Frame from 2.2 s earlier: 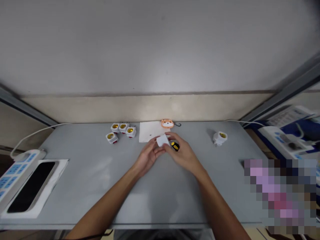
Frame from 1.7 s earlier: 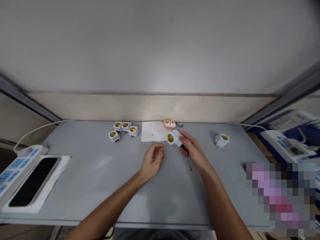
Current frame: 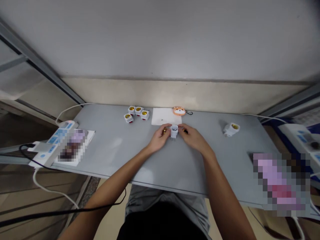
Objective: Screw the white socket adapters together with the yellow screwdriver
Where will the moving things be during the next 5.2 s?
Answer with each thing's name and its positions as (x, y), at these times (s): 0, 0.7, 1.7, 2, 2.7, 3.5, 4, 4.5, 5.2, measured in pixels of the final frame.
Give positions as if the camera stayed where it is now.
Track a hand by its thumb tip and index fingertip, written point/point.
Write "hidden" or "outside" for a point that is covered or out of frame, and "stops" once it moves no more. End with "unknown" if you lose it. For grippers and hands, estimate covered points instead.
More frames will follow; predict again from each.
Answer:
yellow and black screwdriver: (185, 131) (186, 132) (186, 132) (186, 133) (185, 132) (192, 128) (190, 128) (186, 130) (186, 130)
brass threaded socket insert: (165, 131) (164, 113) hidden hidden (174, 117) stops
left hand: (173, 129)/(173, 126) (167, 110)/(169, 109) (172, 120)/(173, 112) (172, 121)/(175, 114) (167, 125)/(162, 135) (169, 128)/(167, 134) (173, 133)/(176, 125) (173, 134)/(176, 126) (173, 134)/(174, 124)
right hand: (178, 128)/(175, 127) (178, 129)/(176, 129) (179, 129)/(177, 129) (179, 129)/(177, 129) (177, 128)/(176, 128) (187, 123)/(185, 123) (186, 124)/(182, 125) (182, 126)/(179, 127) (182, 126)/(179, 126)

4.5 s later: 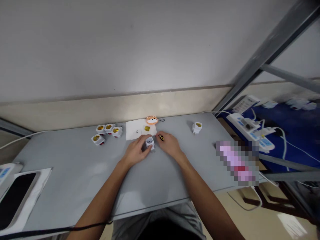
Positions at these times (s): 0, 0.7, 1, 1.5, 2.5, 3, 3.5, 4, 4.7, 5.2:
yellow and black screwdriver: (162, 139) (161, 138) (161, 138) (166, 136) (158, 134) (160, 135) (159, 136) (159, 138) (160, 142) (159, 145)
brass threaded socket insert: (147, 128) (147, 128) (147, 128) (147, 128) (151, 133) (155, 133) (151, 133) (151, 133) (150, 142) (151, 143)
left hand: (150, 146)/(151, 137) (150, 146)/(149, 135) (150, 147)/(149, 136) (151, 148)/(153, 139) (141, 139)/(145, 135) (132, 137)/(135, 133) (131, 137)/(135, 133) (141, 140)/(144, 135) (151, 149)/(149, 144) (151, 149)/(151, 142)
right hand: (157, 136)/(155, 136) (157, 136)/(155, 136) (156, 136)/(154, 136) (160, 133)/(157, 133) (154, 135)/(153, 131) (157, 135)/(154, 131) (157, 135)/(151, 130) (152, 136)/(152, 130) (153, 144)/(145, 138) (154, 146)/(145, 141)

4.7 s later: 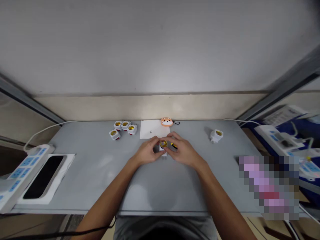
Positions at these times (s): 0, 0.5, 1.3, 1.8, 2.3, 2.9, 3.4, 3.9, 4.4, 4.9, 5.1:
yellow and black screwdriver: (174, 145) (172, 148) (176, 148) (174, 150) (171, 151) (189, 134) (186, 133) (170, 133) (172, 133) stops
left hand: (164, 151)/(162, 145) (164, 151)/(164, 143) (166, 152)/(162, 147) (165, 151)/(161, 147) (164, 149)/(162, 144) (165, 150)/(161, 144) (164, 152)/(163, 147) (144, 132)/(144, 135) (145, 133)/(145, 133) (150, 136)/(151, 132) (151, 137)/(152, 134)
right hand: (167, 146)/(160, 139) (167, 149)/(159, 142) (171, 149)/(165, 148) (170, 152)/(163, 151) (169, 150)/(163, 149) (183, 131)/(181, 124) (189, 124)/(187, 128) (170, 131)/(169, 131) (173, 130)/(171, 131) (177, 128)/(174, 131) (177, 128)/(174, 132)

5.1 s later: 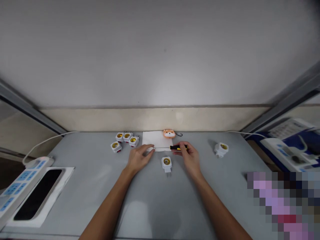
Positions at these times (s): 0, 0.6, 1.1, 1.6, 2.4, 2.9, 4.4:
yellow and black screwdriver: (177, 147) (182, 145) (198, 148) (193, 157) (193, 157) (194, 156) (179, 148)
small dark screw: (154, 147) (157, 144) (174, 165) (170, 164) (170, 165) (171, 164) (166, 160)
left hand: (153, 150)/(154, 147) (155, 151)/(156, 151) (164, 159)/(166, 159) (169, 165)/(171, 167) (169, 165)/(170, 167) (170, 164)/(170, 166) (170, 169)/(171, 156)
right hand: (180, 142)/(177, 145) (187, 140)/(186, 140) (203, 142)/(203, 140) (196, 158)/(197, 151) (195, 155)/(196, 152) (196, 155)/(198, 152) (172, 145)/(177, 145)

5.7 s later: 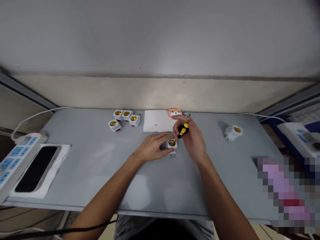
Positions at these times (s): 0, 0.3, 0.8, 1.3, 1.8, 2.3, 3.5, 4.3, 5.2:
yellow and black screwdriver: (183, 130) (184, 135) (182, 134) (185, 127) (204, 122) (177, 121) (181, 120) (182, 125) (187, 128)
small dark screw: (155, 125) (155, 125) (155, 125) (155, 125) (155, 125) (155, 125) (156, 126) (160, 130) (174, 142)
left hand: (174, 149)/(176, 139) (173, 149)/(176, 139) (173, 149)/(176, 138) (173, 148)/(176, 138) (174, 149)/(176, 139) (150, 125)/(151, 125) (154, 127)/(155, 127) (159, 131)/(161, 131) (171, 149)/(175, 139)
right hand: (189, 122)/(174, 122) (180, 132)/(185, 132) (186, 126)/(178, 132) (179, 128)/(175, 125) (214, 115)/(202, 113) (181, 117)/(177, 116) (189, 114)/(182, 114) (184, 123)/(178, 120) (182, 125)/(181, 123)

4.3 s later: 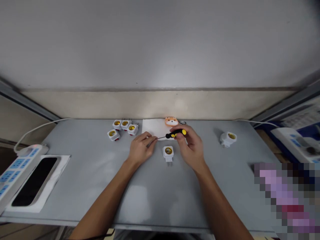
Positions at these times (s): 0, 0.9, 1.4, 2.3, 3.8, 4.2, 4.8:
yellow and black screwdriver: (175, 134) (180, 137) (177, 137) (178, 139) (173, 143) (175, 137) (173, 138)
small dark screw: (157, 139) (169, 150) hidden hidden hidden hidden hidden
left hand: (156, 139)/(158, 139) (168, 157)/(171, 147) (167, 157)/(171, 147) stops
right hand: (177, 132)/(172, 130) (176, 134)/(175, 132) (173, 135)/(172, 134) (182, 134)/(171, 137) (175, 136)/(172, 140) (178, 130)/(167, 133) (176, 132)/(171, 134)

